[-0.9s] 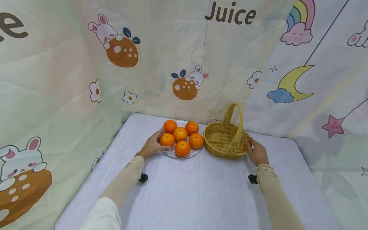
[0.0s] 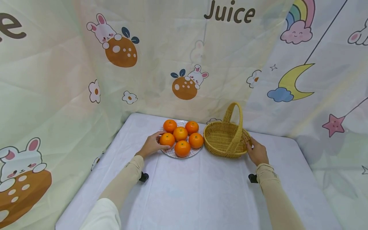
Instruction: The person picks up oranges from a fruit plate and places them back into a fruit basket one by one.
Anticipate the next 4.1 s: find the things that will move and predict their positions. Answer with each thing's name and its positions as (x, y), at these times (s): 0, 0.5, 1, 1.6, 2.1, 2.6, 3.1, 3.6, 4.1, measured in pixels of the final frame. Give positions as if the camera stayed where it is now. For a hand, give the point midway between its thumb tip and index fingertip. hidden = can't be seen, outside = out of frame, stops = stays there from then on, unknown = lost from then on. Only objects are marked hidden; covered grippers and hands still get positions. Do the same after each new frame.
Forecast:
orange: (167, 141) (164, 138) (174, 129) (199, 129) (213, 131) (220, 134) (225, 138) (239, 141) (240, 144)
left hand: (169, 140) (166, 137) (175, 128) (201, 127) (216, 129) (224, 133) (229, 138) (241, 140) (244, 143)

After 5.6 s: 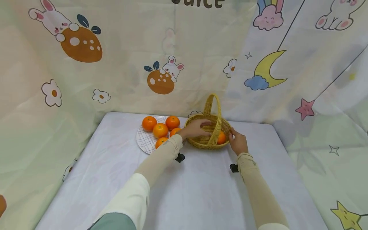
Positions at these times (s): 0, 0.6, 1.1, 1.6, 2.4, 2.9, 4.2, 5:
orange: (162, 144) (162, 144) (162, 144) (162, 144) (165, 146) (164, 146) (184, 128) (202, 130)
left hand: (213, 128) (188, 128) (177, 132) (173, 136) (172, 143) (170, 145) (191, 126) (208, 129)

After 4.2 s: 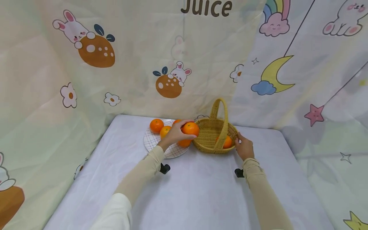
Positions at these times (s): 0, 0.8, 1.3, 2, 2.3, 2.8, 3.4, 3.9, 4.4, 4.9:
orange: (191, 130) (208, 132) (209, 136) (211, 138) (211, 140) (211, 141) (208, 142) stops
left hand: (197, 129) (214, 132) (216, 135) (215, 140) (215, 140) (216, 141) (211, 134) (194, 125) (175, 126) (173, 128)

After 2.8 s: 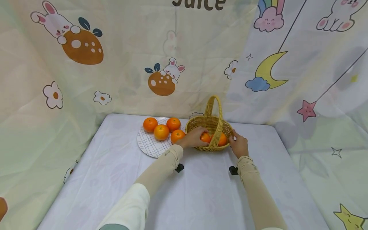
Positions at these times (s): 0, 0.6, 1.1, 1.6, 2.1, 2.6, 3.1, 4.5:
yellowish orange: (161, 132) (161, 132) (161, 132) (161, 132) (161, 132) (162, 133) (162, 133) (174, 122)
left hand: (211, 139) (205, 132) (188, 124) (169, 125) (166, 127) (167, 130) (166, 131) (177, 120)

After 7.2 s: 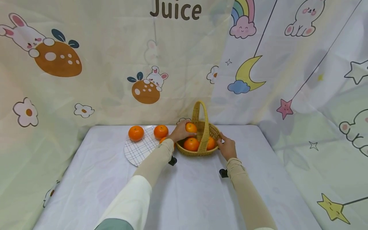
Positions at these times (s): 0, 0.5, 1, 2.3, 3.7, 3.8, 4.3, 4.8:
left hand: (195, 127) (195, 129) (195, 129) (180, 123) (171, 139) (171, 140) stops

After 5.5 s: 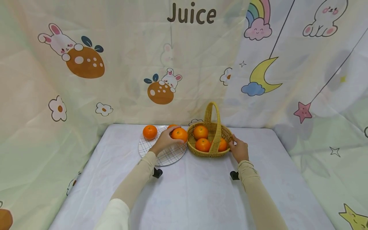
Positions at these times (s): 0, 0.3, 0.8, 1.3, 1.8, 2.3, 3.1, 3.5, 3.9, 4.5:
orange: (179, 135) (185, 131) (199, 126) (211, 122) (221, 124) (220, 125) (221, 128) (220, 130) (220, 132) (217, 130)
left hand: (183, 134) (189, 129) (203, 125) (217, 121) (226, 123) (226, 125) (224, 126) (225, 129) (223, 131) (224, 126)

